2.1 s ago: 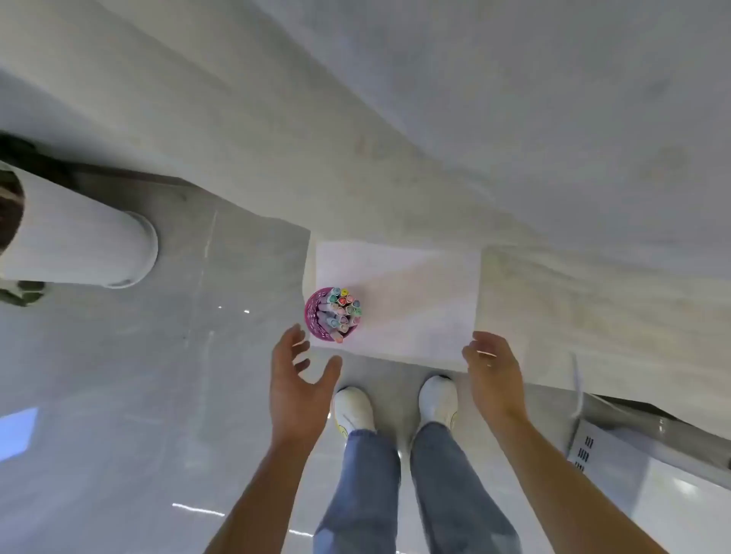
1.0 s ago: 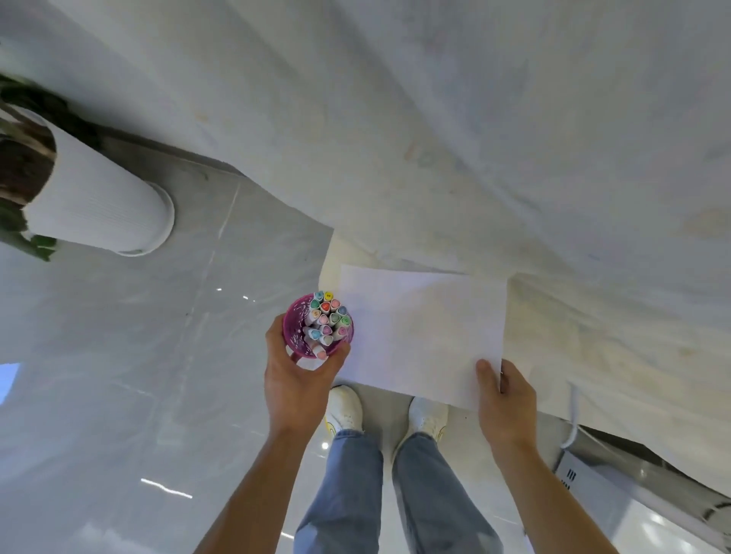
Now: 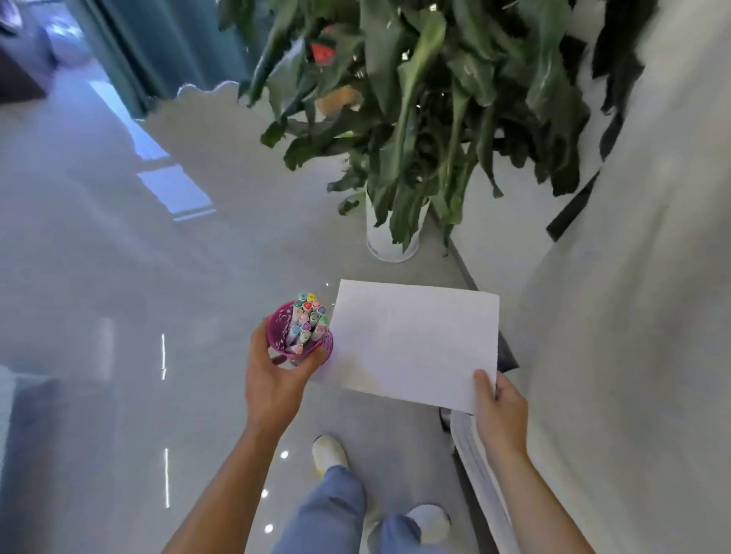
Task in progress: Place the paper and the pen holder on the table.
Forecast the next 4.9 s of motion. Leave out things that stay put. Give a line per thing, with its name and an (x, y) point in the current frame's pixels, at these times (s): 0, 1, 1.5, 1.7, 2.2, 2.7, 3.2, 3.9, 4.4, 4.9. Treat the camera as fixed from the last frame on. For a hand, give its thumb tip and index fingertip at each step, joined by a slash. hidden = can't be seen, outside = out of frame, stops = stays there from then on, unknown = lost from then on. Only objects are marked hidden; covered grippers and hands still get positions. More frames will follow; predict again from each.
white paper sheet: (411, 343) (220, 227) (149, 191) (106, 178) outside outside outside outside outside outside
magenta pen holder: (298, 335) (64, 269) outside outside outside outside outside outside outside outside
bunch of white markers: (306, 322) (62, 256) outside outside outside outside outside outside outside outside
left hand: (325, 353)/(278, 316) (111, 270)/(46, 268) (38, 219)/outside outside outside outside outside outside outside outside
right hand: (476, 371)/(466, 375) (267, 197)/(269, 210) (185, 152)/(199, 168) (139, 139)/(141, 151) (16, 115)/(26, 127) outside outside outside outside outside

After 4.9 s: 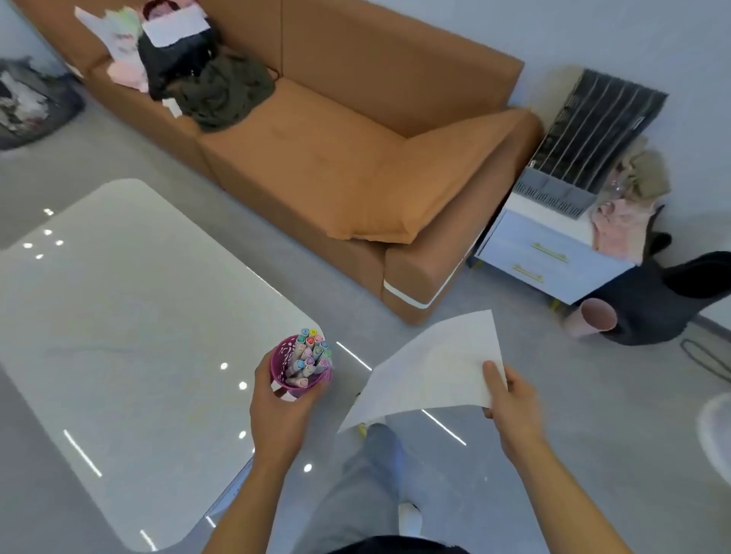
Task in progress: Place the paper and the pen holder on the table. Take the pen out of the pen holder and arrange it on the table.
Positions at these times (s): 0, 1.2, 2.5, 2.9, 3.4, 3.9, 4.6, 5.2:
white paper sheet: (432, 368) (275, 165) (144, 209) (151, 222) (198, 268) (209, 276) (214, 272) (214, 270)
magenta pen holder: (300, 366) (211, 221) (133, 253) (170, 256) (214, 282) (222, 289) (229, 278) (235, 282)
bunch of white markers: (308, 356) (210, 215) (128, 251) (165, 256) (210, 281) (218, 288) (219, 280) (225, 284)
left hand: (330, 383)/(284, 348) (236, 213)/(193, 225) (143, 233)/(123, 268) (170, 239)/(168, 270) (216, 267)/(212, 291) (223, 276)/(219, 298) (227, 268)/(224, 289) (231, 271)/(229, 294)
right hand: (487, 364)/(478, 372) (299, 143)/(295, 148) (141, 184)/(153, 187) (138, 205)/(152, 205) (186, 246)/(192, 234) (192, 255)/(201, 250) (198, 251)/(185, 251) (228, 273)/(214, 282)

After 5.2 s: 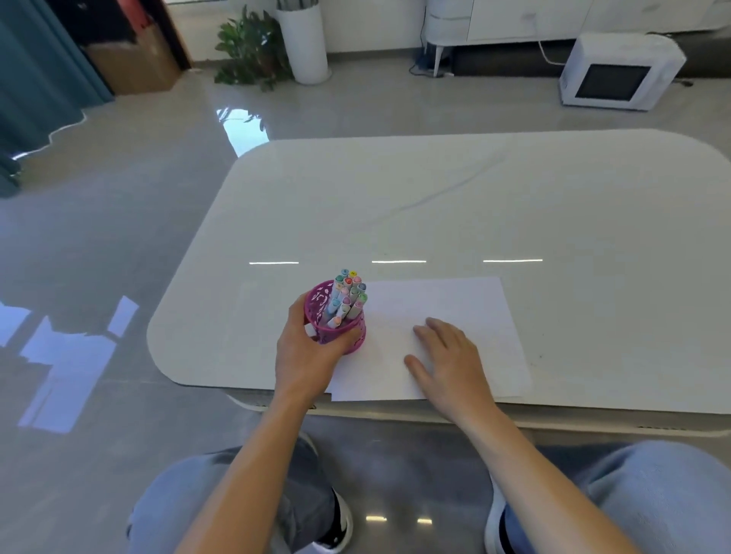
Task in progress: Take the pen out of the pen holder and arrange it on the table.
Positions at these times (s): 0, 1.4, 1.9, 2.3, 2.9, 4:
white paper sheet: (428, 335) (473, 337) stops
magenta pen holder: (335, 319) (285, 310) (294, 310) (289, 301) (289, 300) (279, 300)
bunch of white markers: (344, 299) (295, 290) (293, 277) (342, 280) (332, 314) (327, 324)
left hand: (362, 333)/(318, 290) (323, 324)/(297, 283) (331, 321)/(278, 273) (323, 319)/(268, 267) (300, 308)/(277, 272) (308, 306)/(250, 280)
right hand: (409, 353)/(417, 326) (275, 297)/(292, 275) (302, 262)/(304, 256) (381, 261)/(371, 256) (336, 278)/(331, 290) (292, 266)/(298, 267)

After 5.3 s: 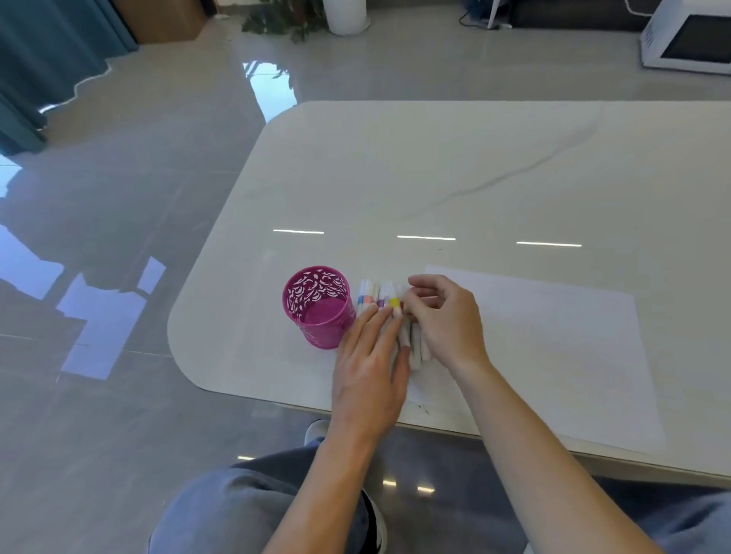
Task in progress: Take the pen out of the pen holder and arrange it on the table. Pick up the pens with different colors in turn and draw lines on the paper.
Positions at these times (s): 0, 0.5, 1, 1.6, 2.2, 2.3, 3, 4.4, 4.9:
bunch of white markers: (388, 320) (386, 325) (371, 322) stops
yellow-banded marker: (395, 311) (412, 315) (412, 315) (412, 315) (412, 315) (412, 315) hidden hidden hidden
pink-banded marker: hidden (428, 307) (428, 307) (428, 307) (439, 314) (461, 322) (501, 298) (524, 315) (497, 306)
left hand: (404, 344)/(399, 312) (455, 358)/(456, 326) (439, 357)/(435, 329) (447, 355)/(435, 333) (443, 347)/(433, 322) (460, 354)/(449, 329) (486, 329)/(483, 313) (436, 301)/(446, 303) (448, 340)/(448, 331)
right hand: (409, 292)/(408, 280) (467, 354)/(475, 327) (496, 362)/(500, 336) (499, 380)/(505, 349) (502, 371)/(507, 339) (503, 357)/(501, 332) (504, 304)/(490, 311) (502, 304)/(543, 335) (502, 288)/(480, 289)

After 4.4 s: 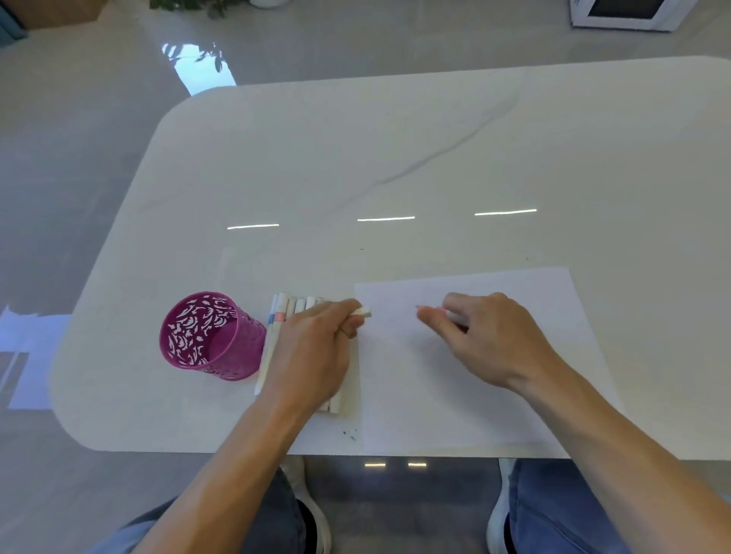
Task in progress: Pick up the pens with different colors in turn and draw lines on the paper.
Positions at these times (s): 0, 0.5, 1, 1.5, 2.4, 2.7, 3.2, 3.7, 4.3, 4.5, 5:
pink-banded marker: (449, 315) (424, 307) (418, 297) (402, 303) (407, 302) (403, 304) (400, 305) (404, 313) (428, 279) (440, 291) (454, 313)
left hand: (350, 315)/(362, 315) (372, 353)/(372, 342) (377, 359)/(379, 347) (375, 362)/(378, 349) (379, 359)/(379, 350) (380, 359)/(381, 350) (378, 360)/(376, 354) (377, 359)/(378, 352) (376, 349)/(379, 333) (375, 331)/(377, 317) (369, 337)/(383, 332)
right hand: (421, 309)/(468, 338) (423, 289)/(399, 293) (389, 283)/(389, 286) (378, 291)/(389, 293) (381, 290)/(389, 293) (374, 291)/(394, 298) (371, 291)/(391, 300) (371, 305)/(392, 307) (400, 271)/(401, 269) (426, 284)/(410, 290) (439, 308)/(427, 313)

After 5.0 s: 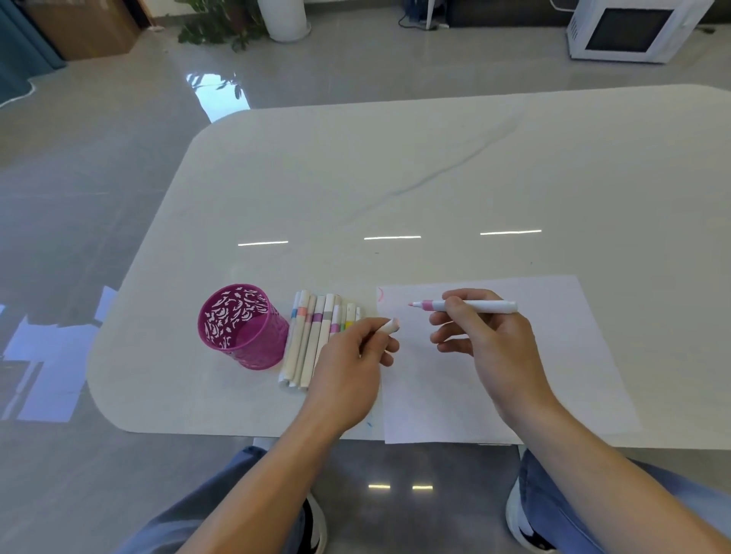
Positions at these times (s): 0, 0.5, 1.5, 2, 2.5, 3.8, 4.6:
pink-banded marker: (464, 306) (456, 303) (411, 301) (250, 298) (253, 301) (250, 309) (250, 309)
blue-banded marker: hidden hidden hidden (356, 354) (356, 354) (368, 326) (404, 317)
left hand: (386, 326)/(399, 323) (391, 319)/(405, 315) (383, 313)/(389, 300) (235, 272)/(248, 251) (250, 295)/(252, 276) (371, 332)/(358, 327) (410, 321)/(402, 291)
right hand: (451, 298)/(440, 303) (437, 298)/(427, 307) (421, 298)/(410, 311) (405, 340)/(406, 328) (403, 340)/(403, 331) (413, 336)/(415, 333) (416, 325)/(396, 316)

